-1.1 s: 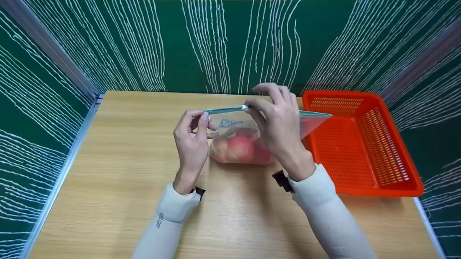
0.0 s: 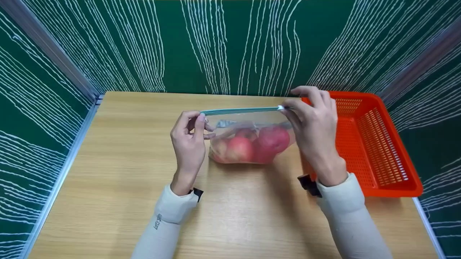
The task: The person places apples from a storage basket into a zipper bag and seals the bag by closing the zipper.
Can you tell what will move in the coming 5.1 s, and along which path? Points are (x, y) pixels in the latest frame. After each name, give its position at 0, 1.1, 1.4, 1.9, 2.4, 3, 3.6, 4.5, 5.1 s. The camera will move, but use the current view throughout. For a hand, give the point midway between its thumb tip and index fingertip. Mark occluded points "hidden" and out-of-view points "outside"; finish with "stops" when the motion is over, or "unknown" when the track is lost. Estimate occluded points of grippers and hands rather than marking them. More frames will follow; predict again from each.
clear zipper bag of apples: (253, 138) (253, 138) (253, 138) (254, 140) (253, 150) (250, 159) (247, 176) (249, 188) (249, 188)
left hand: (215, 114) (211, 116) (210, 116) (211, 117) (211, 129) (207, 156) (200, 190) (210, 157) (217, 143)
right hand: (291, 104) (319, 105) (325, 105) (329, 109) (332, 132) (325, 174) (307, 217) (295, 168) (281, 152)

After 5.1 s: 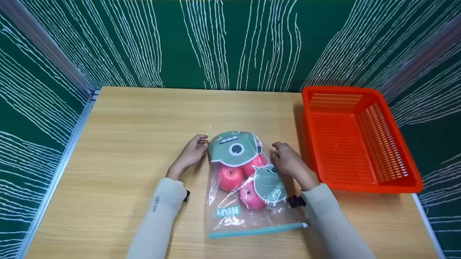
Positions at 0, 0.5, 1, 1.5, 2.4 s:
clear zipper bag of apples: (249, 186) (248, 185) (248, 184) (242, 177) (239, 159)
left hand: (216, 139) (218, 140) (217, 137) (214, 124) (218, 109)
right hand: (281, 148) (277, 148) (278, 145) (280, 133) (285, 116)

